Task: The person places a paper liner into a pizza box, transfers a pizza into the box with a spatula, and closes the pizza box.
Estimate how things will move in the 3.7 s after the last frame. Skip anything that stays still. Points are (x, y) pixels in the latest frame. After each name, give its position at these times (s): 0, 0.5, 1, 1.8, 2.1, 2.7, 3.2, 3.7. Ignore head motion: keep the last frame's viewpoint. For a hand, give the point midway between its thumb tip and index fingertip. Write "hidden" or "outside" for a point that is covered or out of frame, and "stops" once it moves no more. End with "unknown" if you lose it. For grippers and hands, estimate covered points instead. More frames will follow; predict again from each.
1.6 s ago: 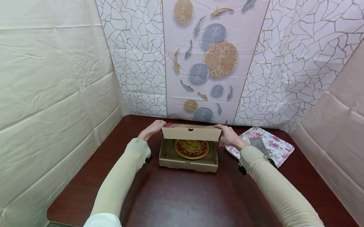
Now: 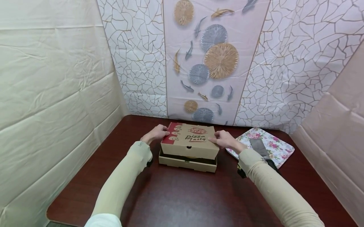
left hand: (174, 132) (174, 132) (178, 136) (177, 144) stops
right hand: (215, 136) (214, 140) (211, 143) (213, 147) stops

